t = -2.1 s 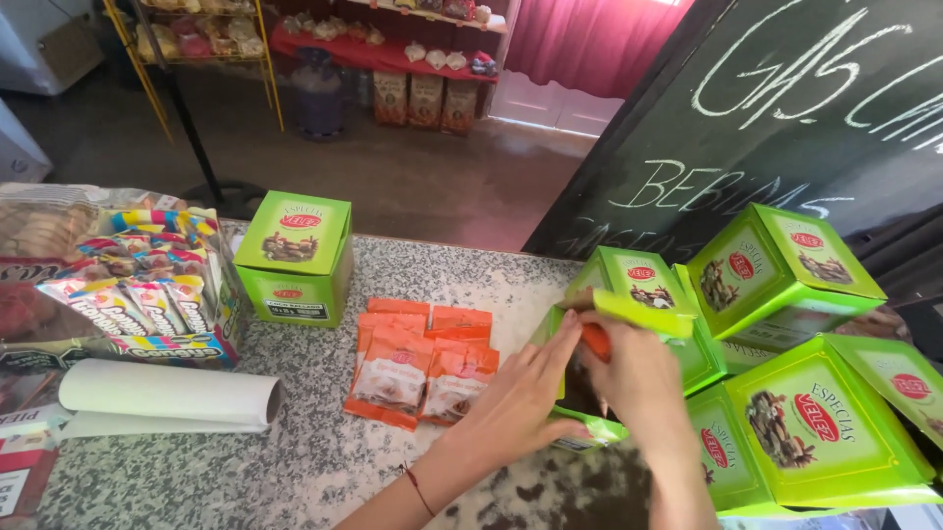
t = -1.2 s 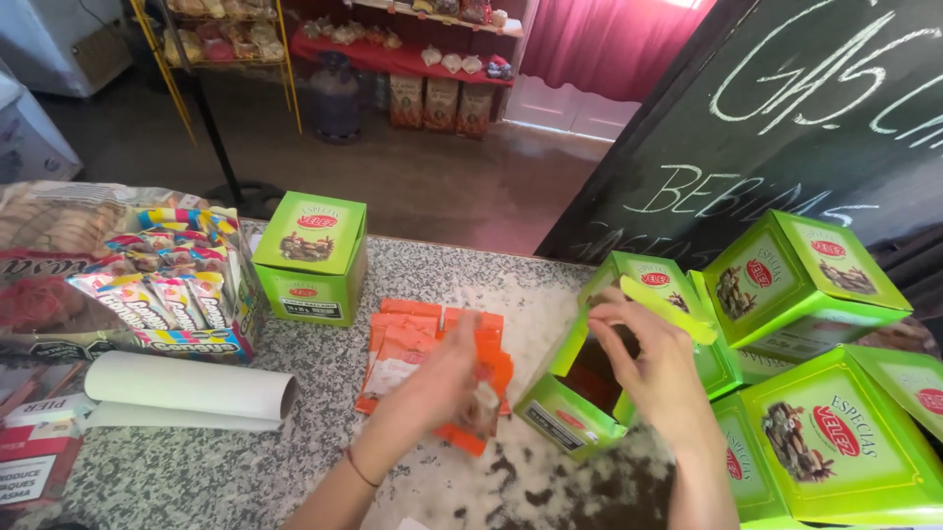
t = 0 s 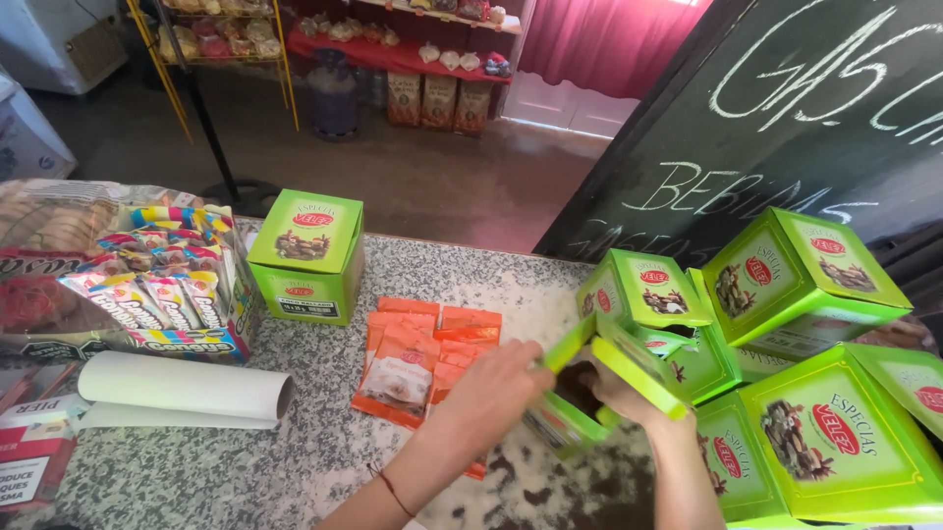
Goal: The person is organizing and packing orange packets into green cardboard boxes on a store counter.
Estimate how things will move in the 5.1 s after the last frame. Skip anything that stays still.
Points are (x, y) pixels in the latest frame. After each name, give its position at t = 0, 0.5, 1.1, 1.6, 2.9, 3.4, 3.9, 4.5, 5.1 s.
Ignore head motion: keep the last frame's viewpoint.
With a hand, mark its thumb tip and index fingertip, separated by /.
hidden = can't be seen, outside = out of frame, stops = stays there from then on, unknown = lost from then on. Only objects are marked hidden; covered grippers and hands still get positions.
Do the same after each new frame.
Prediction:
green cardboard spice box: (592, 389) (612, 398) (623, 395) (609, 392) (597, 402) stops
orange spice packet: hidden hidden hidden (592, 393) (509, 303) (395, 339) (402, 342) (403, 334) (399, 330)
folded white paper towel: (412, 529) (412, 529) (412, 529) (412, 529) (412, 529) outside (441, 429) (381, 392) (383, 374)
left hand: (533, 397)/(538, 394) (569, 436)/(574, 436) (585, 448)/(570, 430) (568, 428)/(548, 404) (466, 335)/(508, 271) (368, 314)/(422, 314) (380, 327)/(419, 311) (371, 321)/(431, 325) (367, 321)/(415, 313)
right hand: (577, 372)/(565, 372) (601, 348)/(595, 340) (625, 342)/(621, 327) (596, 400)/(570, 393) (582, 370)/(604, 322) outside (465, 433)/(456, 403) (417, 420)/(371, 402) (442, 424)/(384, 376)

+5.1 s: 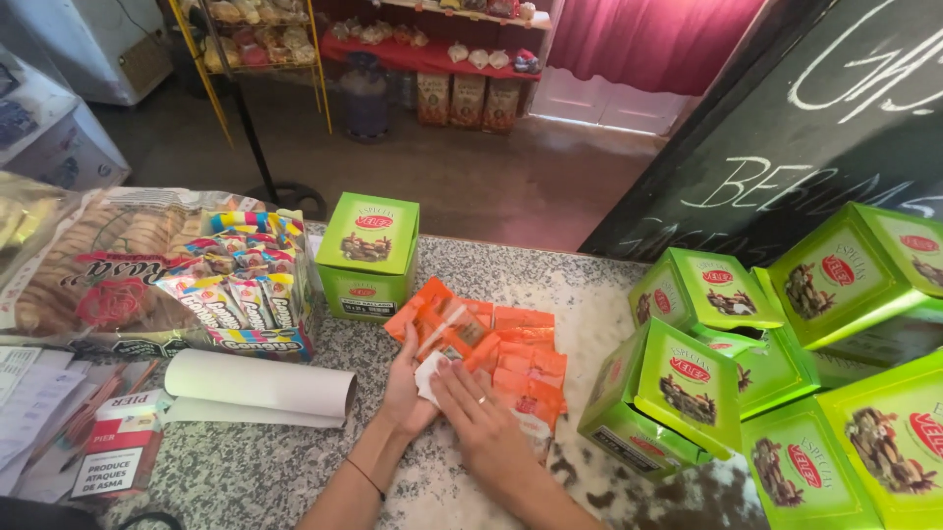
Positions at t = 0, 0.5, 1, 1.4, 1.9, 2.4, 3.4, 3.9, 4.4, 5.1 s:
orange spice packet: (443, 330) (444, 327) (452, 334) (461, 336) (473, 348) (473, 323) (432, 313) (452, 331) (467, 331) (472, 347)
folded white paper towel: (433, 374) (441, 362) (461, 345) (446, 353) (479, 325) (488, 332) (441, 369) (497, 326) stops
left hand: (412, 321)/(459, 312) (406, 320)/(478, 327) (406, 330)/(476, 321) (404, 331)/(487, 329) (439, 346)/(496, 331) (437, 331)/(476, 323) (415, 308)/(468, 304) (424, 310)/(480, 295) (427, 327)/(503, 316) (456, 345)/(497, 328)
right hand: (488, 424)/(432, 375) (433, 425)/(444, 362) (442, 426)/(458, 346) (429, 447)/(445, 354) (450, 408)/(477, 324) (485, 370)/(489, 328) (469, 400)/(441, 370) (510, 370)/(494, 321) (453, 404)/(485, 321) (464, 398)/(486, 314)

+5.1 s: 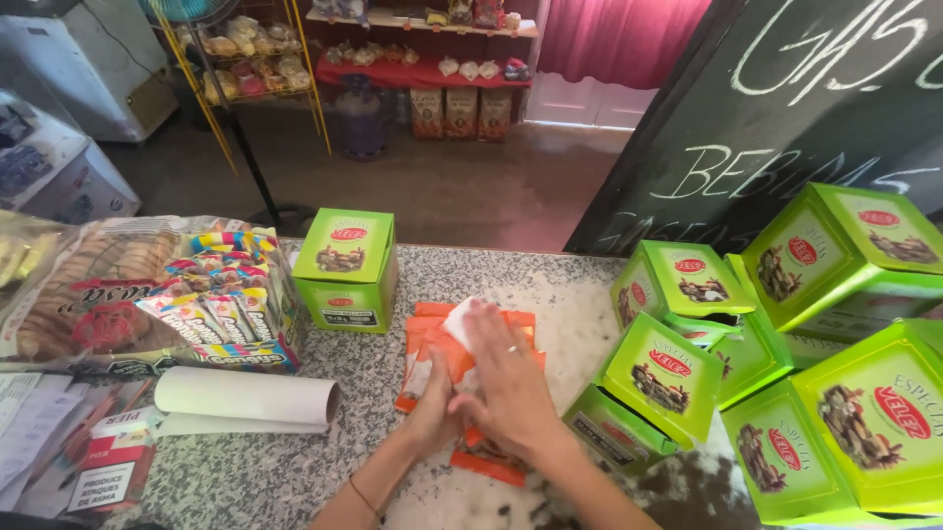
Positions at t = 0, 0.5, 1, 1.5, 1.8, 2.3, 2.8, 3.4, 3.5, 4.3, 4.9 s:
green cardboard spice box: (639, 395) (639, 395) (639, 395) (639, 395) (664, 407) (681, 403) (677, 419) (627, 402) (624, 402) (640, 397) (611, 396)
orange spice packet: (454, 350) (464, 356) (497, 388) (682, 335) (762, 330) (763, 319) (799, 311) (674, 373) (639, 381) (640, 403) hidden
folded white paper towel: (461, 322) (522, 305) (551, 453) (716, 423) (773, 421) (776, 409) (796, 405) (724, 435) (680, 426) (689, 377) (625, 368)
left hand: (436, 349)/(480, 331) (452, 334)/(456, 334) (467, 354)/(478, 367) (626, 433)/(644, 352) (649, 418)/(660, 389) (690, 457)/(715, 362) (695, 362)/(684, 357) (592, 274)/(587, 259) (590, 264)/(580, 231) (630, 337)/(610, 314) (580, 339)/(575, 320)
right hand: (441, 400)/(463, 317) (547, 324)/(525, 302) (487, 428)/(489, 376) (679, 358)/(672, 337) (750, 349)/(752, 344) (759, 335)/(767, 363) (791, 329)/(796, 336) (694, 372)/(697, 363) (660, 392)/(654, 382) (671, 338)/(660, 319) (609, 344)/(586, 320)

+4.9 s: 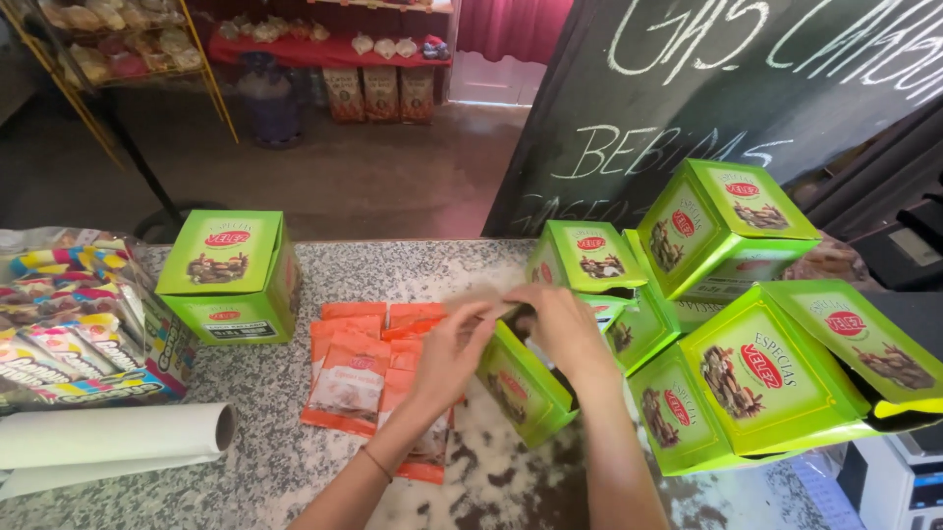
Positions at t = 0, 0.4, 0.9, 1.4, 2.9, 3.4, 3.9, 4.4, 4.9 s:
green cardboard spice box: (530, 375) (536, 363) (534, 361) (526, 368) (551, 361) stops
orange spice packet: (418, 431) (418, 431) (410, 420) (396, 362) (316, 301) (358, 304) (385, 321) (377, 325) (366, 319)
folded white paper towel: (541, 347) (548, 333) (596, 283) (568, 293) (414, 295) (410, 291) (375, 310) (441, 274) (462, 295)
left hand: (495, 325)/(490, 306) (481, 355)/(470, 321) (467, 429)/(404, 382) (439, 363)/(406, 312) (326, 288)/(383, 263) (371, 302)/(415, 284) (328, 307)/(437, 298) (360, 319)/(451, 293) (412, 302)/(382, 262)
right hand: (524, 326)/(502, 304) (532, 297)/(516, 276) (572, 271)/(608, 214) (556, 279)/(592, 240) (454, 353)/(407, 299) (392, 369)/(403, 292) (365, 446)/(370, 324) (393, 370)/(443, 270) (432, 321)/(428, 296)

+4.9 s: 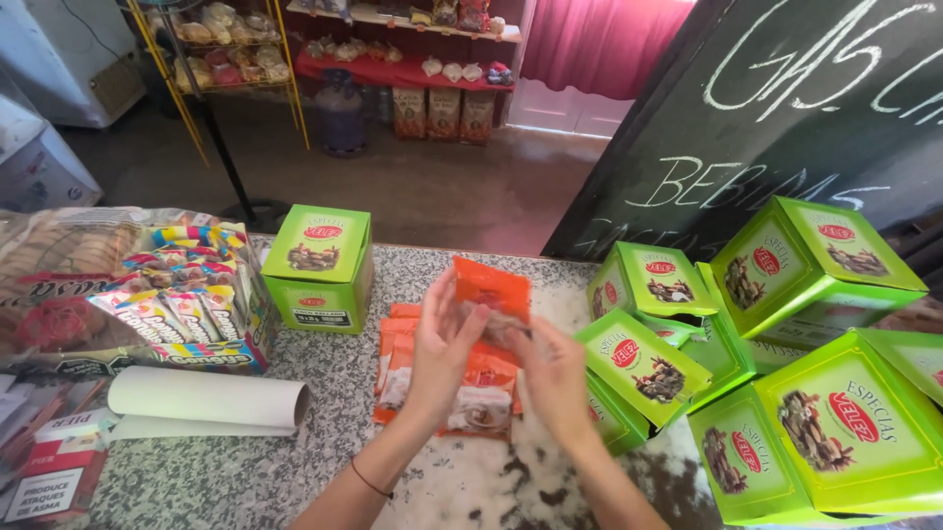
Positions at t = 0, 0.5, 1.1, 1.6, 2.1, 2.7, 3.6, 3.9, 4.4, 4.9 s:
orange spice packet: (491, 312) (477, 316) (433, 285) (456, 295) (462, 301) (481, 330) (484, 353) (458, 326) (672, 271) (755, 285)
folded white paper towel: (532, 309) (546, 329) (448, 332) (452, 317) (483, 303) (502, 291) (508, 287) (522, 311) hidden hidden
left hand: (487, 310)/(455, 269) (454, 301)/(454, 319) (399, 278)/(461, 276) (411, 286)/(494, 292) (409, 292)/(480, 276) (409, 303)/(494, 291) (462, 304)/(497, 336) (407, 295)/(422, 301) (552, 388)/(566, 390) (601, 390)/(607, 368)
right hand: (500, 331)/(498, 307) (521, 313)/(527, 309) (473, 378)/(442, 349) (469, 373)/(445, 338) (511, 368)/(478, 310) (520, 365)/(490, 301) (528, 355)/(512, 289) (539, 322)/(514, 298) (698, 291)/(678, 277) (783, 295)/(803, 270)

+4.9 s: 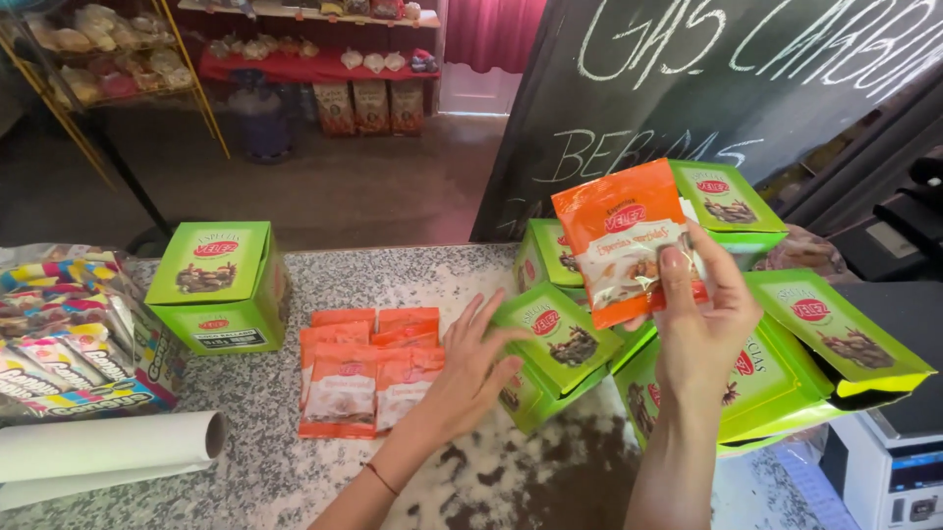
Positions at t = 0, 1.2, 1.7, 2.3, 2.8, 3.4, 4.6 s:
green cardboard spice box: (548, 356) (501, 368) (496, 363) (517, 365) (524, 359) stops
orange spice packet: (629, 244) (496, 354) (502, 359) (514, 367) stops
orange spice packet: (407, 392) (407, 392) (407, 392) (407, 392) (407, 392) (419, 396) (414, 261)
folded white paper towel: hidden (498, 308) (500, 324) (503, 267) (525, 265) (547, 243) (472, 271)
left hand: (525, 364)/(532, 342) (455, 300)/(447, 270) (461, 303)/(447, 293) (484, 309)/(487, 309) (478, 311)/(469, 298) (443, 382)/(399, 344) (455, 284)/(419, 264)
right hand: (668, 250)/(684, 224) (503, 345)/(491, 342) (534, 357)/(509, 370) (517, 319)/(496, 289) (542, 300)/(517, 284) (533, 269)/(533, 243) (458, 305)/(465, 286)

